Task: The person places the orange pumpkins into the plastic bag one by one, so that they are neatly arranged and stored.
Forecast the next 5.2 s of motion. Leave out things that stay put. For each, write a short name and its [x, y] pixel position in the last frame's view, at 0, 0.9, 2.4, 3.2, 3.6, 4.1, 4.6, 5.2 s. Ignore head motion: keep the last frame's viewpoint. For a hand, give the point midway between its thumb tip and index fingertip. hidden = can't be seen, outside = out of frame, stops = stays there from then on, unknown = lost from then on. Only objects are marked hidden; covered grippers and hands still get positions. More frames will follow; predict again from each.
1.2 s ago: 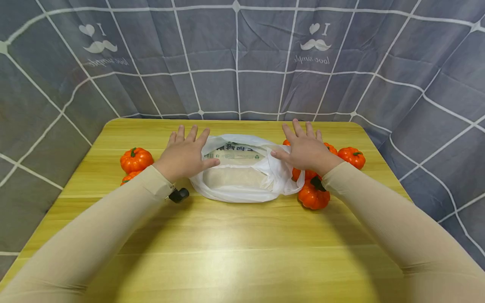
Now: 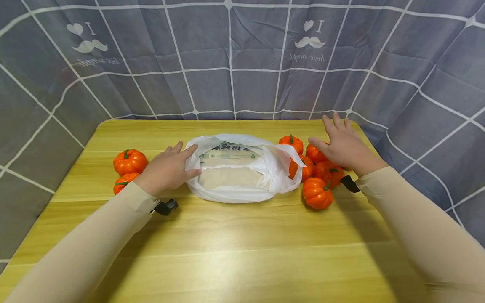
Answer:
small orange pumpkin: [347, 156] [347, 156] [346, 157] [331, 123] [255, 138] [210, 154] [208, 155] [207, 157]
right hand: [314, 127] [344, 150] [342, 156] [326, 122] [250, 139] [206, 153] [204, 154] [203, 157]

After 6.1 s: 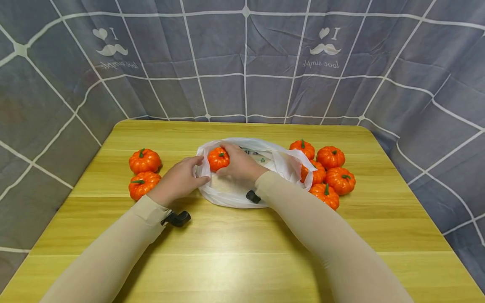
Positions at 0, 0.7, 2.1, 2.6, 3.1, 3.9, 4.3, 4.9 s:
small orange pumpkin: [325, 196] hidden [324, 196] [324, 197] [327, 194] [336, 168] [318, 159] [255, 161]
right hand: [215, 159] [228, 149] [320, 194] [317, 197] [321, 194] [329, 169] [310, 158] [250, 160]

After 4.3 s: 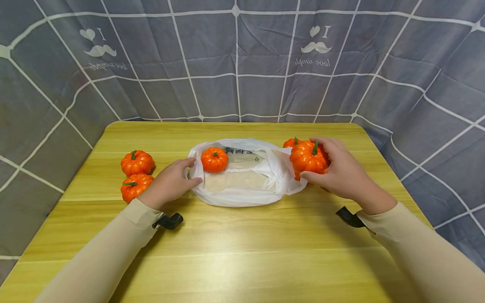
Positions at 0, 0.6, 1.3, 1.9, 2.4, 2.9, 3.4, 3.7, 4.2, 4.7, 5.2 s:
small orange pumpkin: [309, 158] [247, 161] [239, 158] stops
right hand: [302, 157] [243, 160] [234, 157] [234, 157] [234, 157] [234, 157] [234, 157] [235, 156] [240, 155] [285, 142] [316, 153]

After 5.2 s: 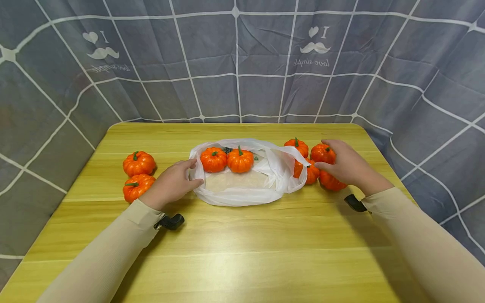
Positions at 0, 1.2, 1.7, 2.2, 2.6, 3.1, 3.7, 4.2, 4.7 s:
small orange pumpkin: [332, 180] [332, 180] [332, 180] [331, 178] [331, 178] [332, 177] [334, 168] [327, 142] [279, 147]
right hand: [316, 153] [322, 165] [323, 170] [323, 174] [323, 176] [324, 178] [325, 166] [315, 139] [271, 146]

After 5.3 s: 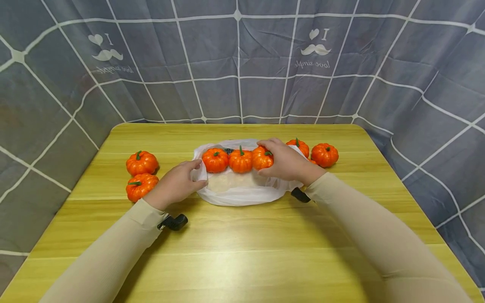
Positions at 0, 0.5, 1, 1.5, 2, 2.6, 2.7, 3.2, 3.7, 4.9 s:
right hand: [255, 158] [261, 158] [260, 160] [260, 160] [262, 157] [261, 158] [261, 158] [261, 157] [261, 157] [300, 129]

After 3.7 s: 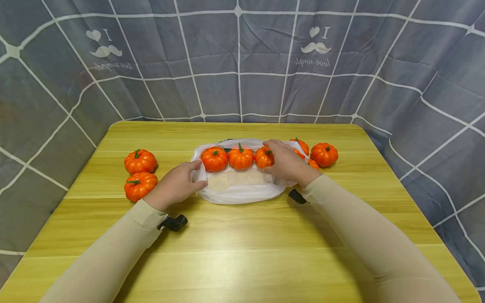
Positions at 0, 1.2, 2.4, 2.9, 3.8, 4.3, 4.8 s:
right hand: [261, 156] [301, 129] [318, 144] [317, 149] [318, 153] stops

